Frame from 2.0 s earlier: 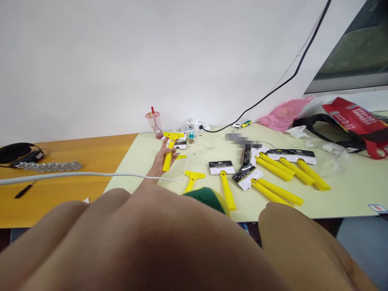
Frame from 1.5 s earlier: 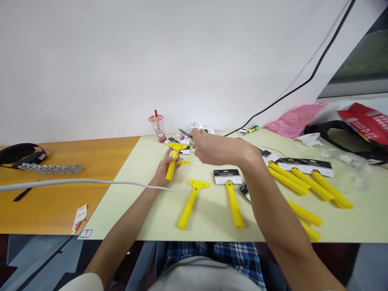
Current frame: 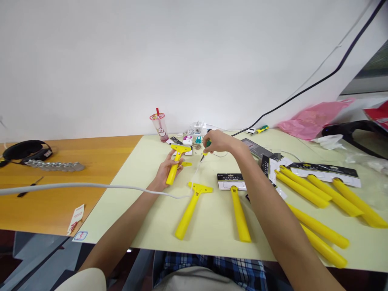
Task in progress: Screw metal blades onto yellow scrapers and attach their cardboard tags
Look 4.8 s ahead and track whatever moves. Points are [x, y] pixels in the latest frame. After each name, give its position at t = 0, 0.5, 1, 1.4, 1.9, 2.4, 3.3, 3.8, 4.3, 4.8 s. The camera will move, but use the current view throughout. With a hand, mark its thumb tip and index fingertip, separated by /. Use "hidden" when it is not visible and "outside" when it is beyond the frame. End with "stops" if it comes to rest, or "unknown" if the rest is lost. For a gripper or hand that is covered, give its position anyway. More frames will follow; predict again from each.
green and yellow screwdriver: [206, 147] [208, 142] [201, 133] [197, 136] [198, 138] [198, 138] [198, 138] stops
left hand: [179, 164]/[176, 148] [178, 164]/[176, 149] [181, 166]/[179, 151] [181, 167]/[182, 150] [181, 167]/[181, 151] [181, 167]/[183, 151] [182, 168]/[183, 152] [182, 168]/[183, 152] [181, 167]/[182, 150] [179, 165]/[180, 150]
right hand: [206, 152]/[208, 151] [207, 145]/[208, 145] [196, 138]/[198, 137] [194, 140]/[194, 139] [194, 143]/[194, 140] [195, 143]/[195, 141] [195, 143]/[195, 142] [193, 141]/[196, 142] [190, 139]/[196, 139] [192, 139]/[195, 138]

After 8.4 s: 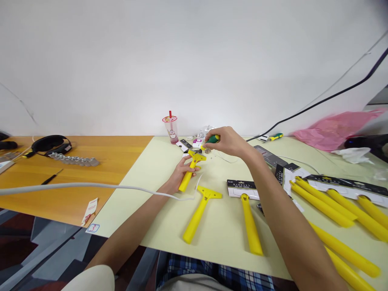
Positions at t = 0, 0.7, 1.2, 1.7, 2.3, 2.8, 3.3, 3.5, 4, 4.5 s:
yellow scraper with metal blade: [190, 171] [190, 170] [190, 170] [189, 170] [190, 170] [191, 171] [185, 165] [180, 160] [181, 172] [184, 176]
green and yellow screwdriver: [209, 141] [211, 139] [211, 139] [211, 139] [211, 141] [209, 143] [199, 141] [194, 139] [188, 148] [188, 149]
left hand: [195, 171]/[193, 157] [195, 170]/[191, 156] [196, 170]/[191, 157] [193, 169]/[190, 155] [194, 170]/[192, 156] [196, 171]/[193, 157] [192, 163]/[184, 151] [188, 158]/[179, 146] [187, 169]/[182, 158] [189, 174]/[187, 161]
right hand: [204, 145]/[207, 144] [202, 141]/[208, 143] [201, 141]/[207, 143] [201, 141]/[207, 143] [204, 144]/[206, 143] [207, 147]/[206, 146] [197, 142]/[195, 142] [197, 142]/[192, 138] [187, 149]/[182, 147] [184, 149]/[183, 144]

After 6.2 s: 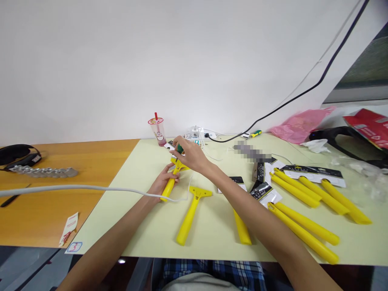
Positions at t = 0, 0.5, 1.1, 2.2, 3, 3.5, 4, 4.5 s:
yellow scraper with metal blade: [173, 178] [172, 178] [175, 179] [174, 178] [168, 170] [168, 172] [160, 158] [151, 159]
green and yellow screwdriver: [178, 150] [180, 149] [183, 147] [185, 147] [176, 140] [178, 140] [170, 135] [183, 129]
left hand: [177, 177]/[174, 163] [177, 176]/[174, 163] [179, 179]/[176, 165] [180, 176]/[176, 163] [173, 165]/[165, 156] [174, 164]/[166, 156] [166, 152]/[159, 144] [155, 153]/[150, 148]
right hand: [174, 151]/[173, 145] [177, 151]/[174, 144] [177, 147]/[178, 144] [172, 149]/[189, 144] [167, 136]/[176, 137] [169, 138]/[176, 138] [165, 137]/[171, 133] [173, 123]/[180, 125]

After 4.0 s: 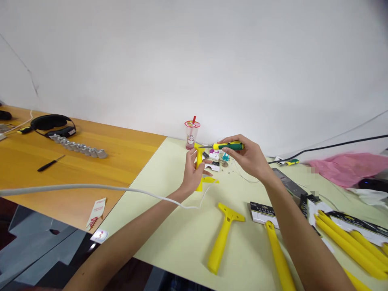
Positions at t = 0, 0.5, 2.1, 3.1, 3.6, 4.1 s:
yellow scraper with metal blade: [199, 166] [187, 163] [189, 157] [182, 156] [183, 156] [186, 160]
green and yellow screwdriver: [224, 146] [229, 141] hidden [206, 143] [209, 150] [201, 168]
black and white cardboard tag: [205, 154] [205, 154] [205, 154] [204, 150] [197, 160] [197, 160]
black and white cardboard tag: [212, 167] [212, 167] [212, 167] [212, 167] [212, 167] [193, 173]
left hand: [209, 161]/[200, 151] [193, 158]/[187, 151] [196, 154]/[188, 140] [189, 153]/[181, 140] [190, 154]/[181, 140] [193, 156]/[185, 144]
right hand: [222, 148]/[223, 145] [221, 133]/[225, 136] unknown

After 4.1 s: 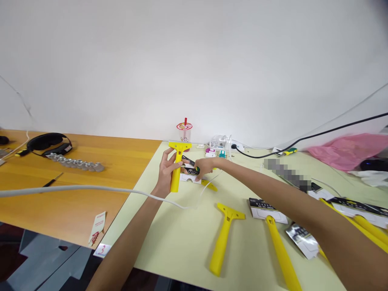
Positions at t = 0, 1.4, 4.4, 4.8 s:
yellow scraper with metal blade: [178, 165] [188, 177] [184, 172] [174, 167]
green and yellow screwdriver: [197, 170] [386, 217] [276, 235] [193, 163]
yellow scraper with cardboard tag: [275, 238] [378, 237] [290, 244] [290, 244]
left hand: [184, 161]/[176, 149] [193, 175]/[188, 163] [190, 168]/[183, 160] [178, 161]/[172, 156]
right hand: [195, 185]/[198, 174] [348, 205]/[343, 188] outside/[250, 278] [188, 168]/[192, 162]

